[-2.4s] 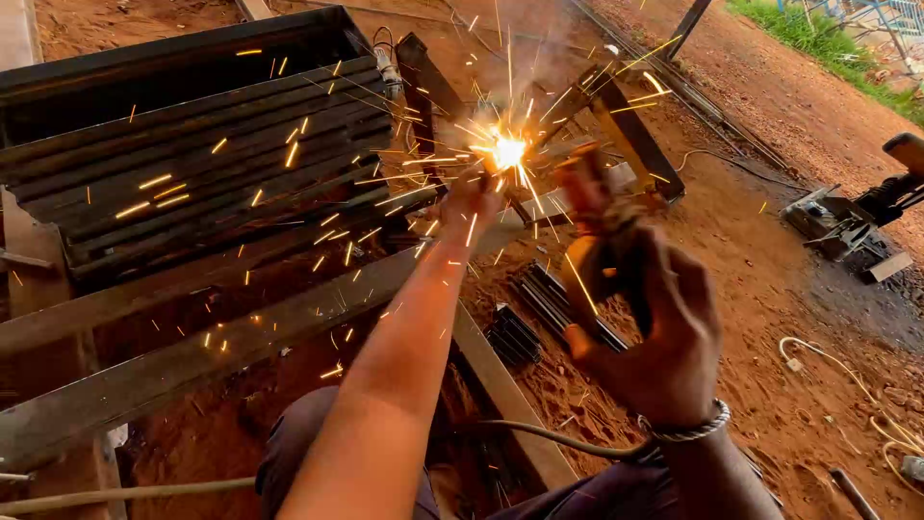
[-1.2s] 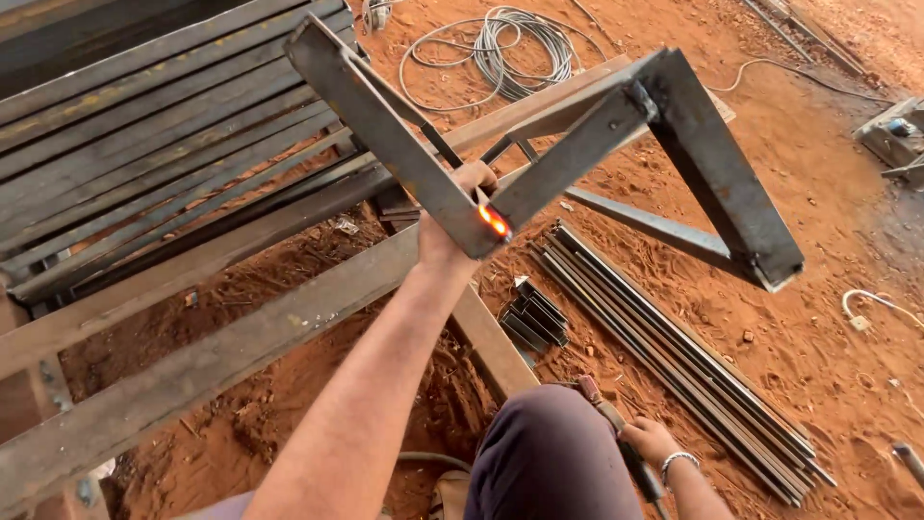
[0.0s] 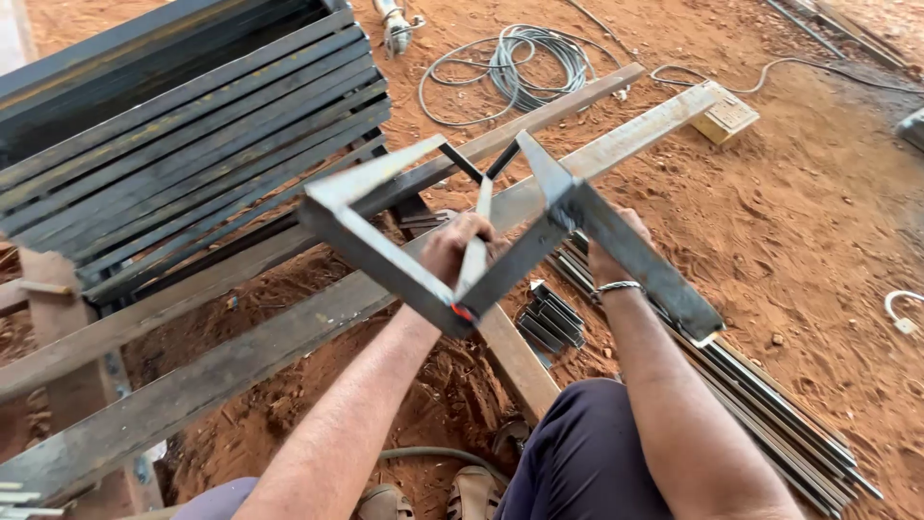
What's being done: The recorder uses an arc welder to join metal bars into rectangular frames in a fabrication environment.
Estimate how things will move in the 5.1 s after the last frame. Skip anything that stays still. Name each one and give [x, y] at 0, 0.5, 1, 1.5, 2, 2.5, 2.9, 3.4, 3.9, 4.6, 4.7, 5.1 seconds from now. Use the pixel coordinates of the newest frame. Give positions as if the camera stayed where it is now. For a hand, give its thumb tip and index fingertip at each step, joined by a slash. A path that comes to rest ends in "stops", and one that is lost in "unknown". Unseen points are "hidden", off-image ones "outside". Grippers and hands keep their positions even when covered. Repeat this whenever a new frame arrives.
welded angle-iron frame: [505, 231] [502, 252] [532, 231] [295, 209] [398, 242] [514, 207] [490, 189] [464, 209] [484, 184] [514, 175] stops
welding electrode holder with cable: hidden hidden hidden hidden hidden hidden [656, 420] [626, 429] [658, 417] outside outside outside
left hand: [494, 238]/[488, 236] [503, 271]/[496, 256] [519, 255]/[496, 256] [352, 319]/[341, 341] [443, 314]/[437, 341] [552, 286]/[535, 289] [524, 245]/[515, 252] [512, 249]/[501, 275] [524, 239]/[509, 265] [524, 230]/[520, 242] [522, 229]/[517, 242] [520, 228]/[516, 234]
right hand: [586, 214]/[599, 211] [583, 221]/[597, 231] [593, 218]/[605, 225] [448, 225]/[463, 247] [530, 214]/[543, 235] [589, 229]/[604, 212] [723, 423]/[731, 429] [642, 436]/[648, 449] [679, 439]/[669, 450] [906, 408]/outside [899, 402]/outside [897, 394]/outside

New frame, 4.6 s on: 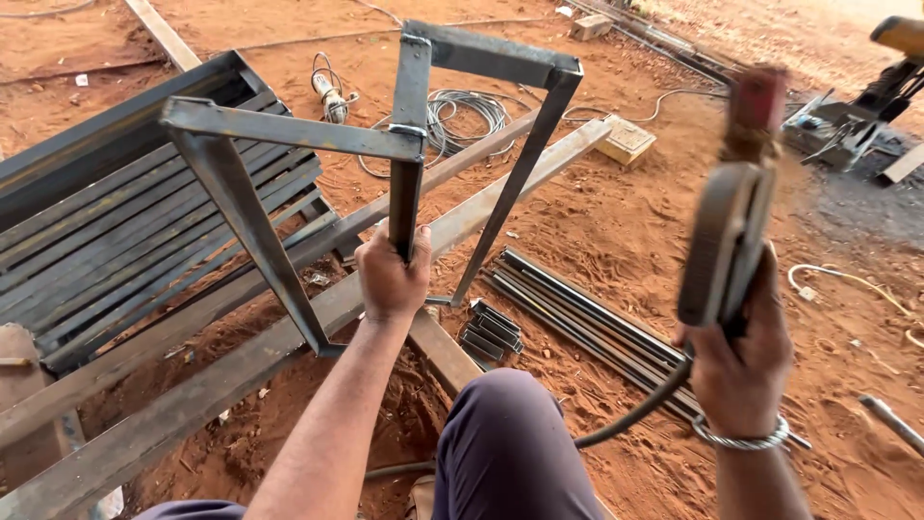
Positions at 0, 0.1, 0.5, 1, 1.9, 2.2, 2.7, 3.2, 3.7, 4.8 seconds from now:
welded angle-iron frame: [404, 181] [405, 180] [408, 181] [408, 179] [410, 182] [410, 182] [409, 181] [409, 182] [412, 182] [430, 176]
welding electrode holder with cable: [733, 217] [700, 194] [671, 184] [656, 179] [662, 179] [662, 185] [662, 177] [657, 182] [654, 178] [633, 182]
right hand: [696, 299]/[743, 242] [687, 294]/[753, 227] [669, 281]/[729, 208] [662, 276]/[714, 201] [669, 280]/[724, 207] [666, 281]/[702, 214] [665, 288]/[724, 211] [662, 284]/[715, 214] [657, 279]/[710, 210] [633, 290]/[687, 205]

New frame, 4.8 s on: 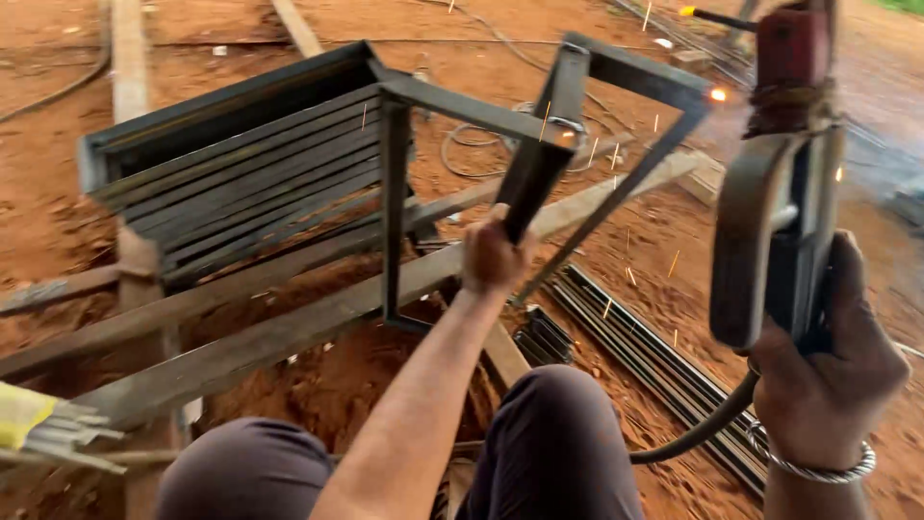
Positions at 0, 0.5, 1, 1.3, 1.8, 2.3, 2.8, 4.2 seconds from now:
welded angle-iron frame: [537, 173] [565, 168] [561, 172] [562, 174] [563, 175] [559, 170] [564, 170] [545, 181]
welding electrode holder with cable: [780, 202] [528, 174] [525, 179] [525, 181] [524, 175] [524, 177] [523, 175] [632, 183]
left hand: [526, 220]/[516, 225] [533, 232]/[521, 230] [539, 231]/[528, 206] [534, 237]/[527, 205] [536, 239]/[526, 227] [530, 234]/[523, 205] [534, 235]/[524, 220] [531, 227]/[520, 225]
right hand: [757, 310]/[833, 234] [561, 281]/[602, 195] [553, 283]/[592, 199] [555, 282]/[591, 198] [555, 282]/[593, 198] [553, 282]/[592, 197] [558, 285]/[595, 201] [631, 287]/[691, 222]

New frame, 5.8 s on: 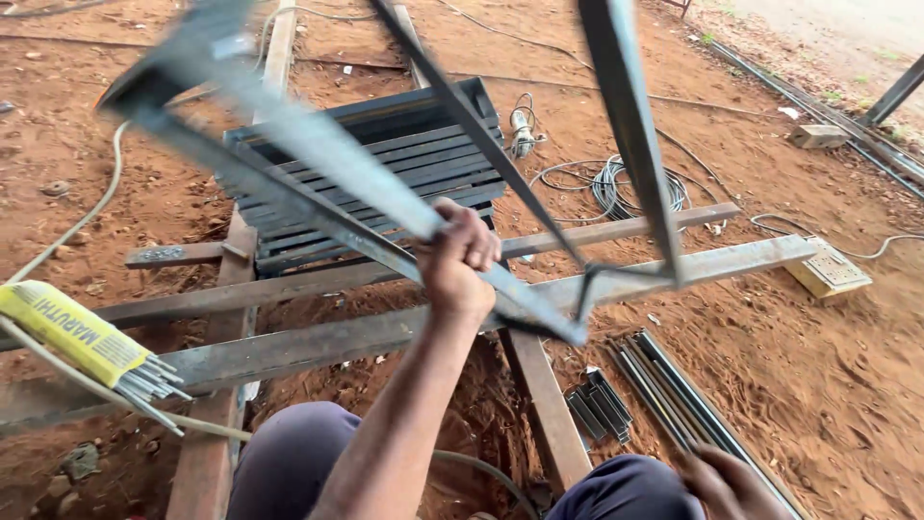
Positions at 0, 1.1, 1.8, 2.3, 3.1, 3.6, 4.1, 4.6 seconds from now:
welded angle-iron frame: [462, 181] [672, 179] [577, 182] [641, 184] [680, 210] [684, 221] stops
left hand: [479, 216]/[472, 240] [592, 276]/[581, 247] [612, 228]/[608, 238] [657, 229]/[640, 237] [678, 257]/[667, 263] [678, 279]/[667, 280] stops

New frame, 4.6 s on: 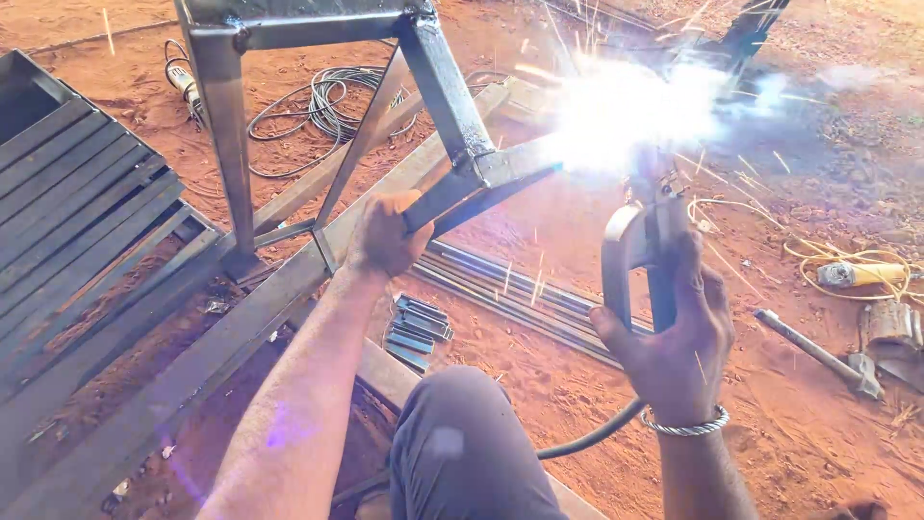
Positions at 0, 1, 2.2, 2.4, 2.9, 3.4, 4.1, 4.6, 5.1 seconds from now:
welded angle-iron frame: [404, 156] [403, 153] [408, 150] [407, 154] [404, 146] [394, 153] [392, 158] [383, 154] [382, 155]
welding electrode holder with cable: [650, 238] [667, 240] [654, 235] [652, 238] [685, 248] [586, 265] [334, 211] [195, 151] [185, 155]
left hand: [428, 222]/[421, 220] [427, 222]/[425, 216] [428, 221]/[422, 217] [430, 216]/[418, 220] [433, 218]/[431, 211] [430, 223]/[421, 221] [448, 223]/[446, 220] [451, 226]/[449, 220] [454, 231]/[453, 218]
right hand: [598, 313]/[687, 232] [617, 308]/[704, 235] [604, 311]/[693, 232] [609, 313]/[694, 231] [623, 315]/[724, 252] [551, 361]/[641, 258] [398, 331]/[500, 178] [351, 254]/[422, 117] [341, 265]/[402, 123]

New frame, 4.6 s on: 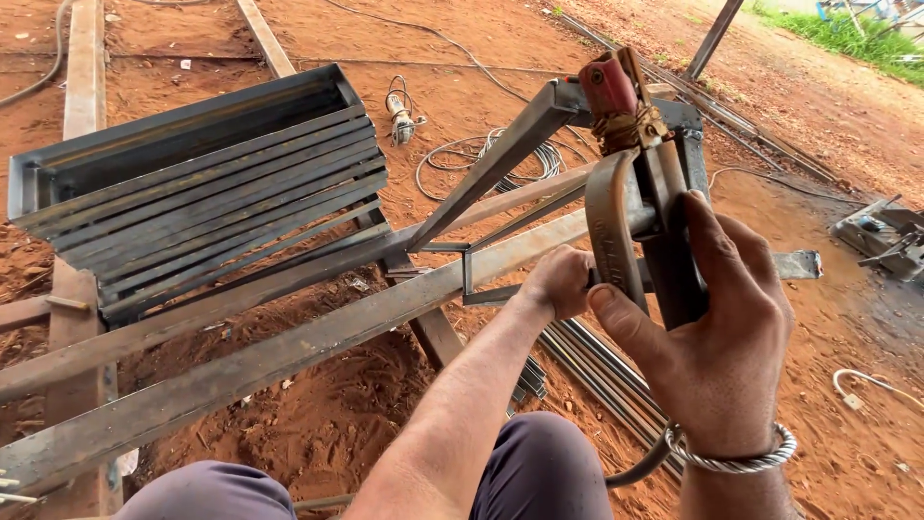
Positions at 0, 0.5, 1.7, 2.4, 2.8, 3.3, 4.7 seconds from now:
welded angle-iron frame: [563, 209] [561, 210] [562, 216] [608, 210] [515, 199] [455, 207] [394, 236]
welding electrode holder with cable: [638, 195] [625, 195] [624, 201] [873, 437] outside outside hidden
left hand: [604, 290]/[603, 283] [604, 295]/[605, 283] [607, 304]/[606, 282] [592, 281]/[582, 288] [514, 232]/[503, 244] [465, 232]/[458, 240] outside
right hand: [594, 289]/[695, 201] [579, 295]/[676, 200] [588, 306]/[673, 202] [819, 506]/[886, 469] outside [661, 438]/[677, 439] [371, 230]/[408, 232]

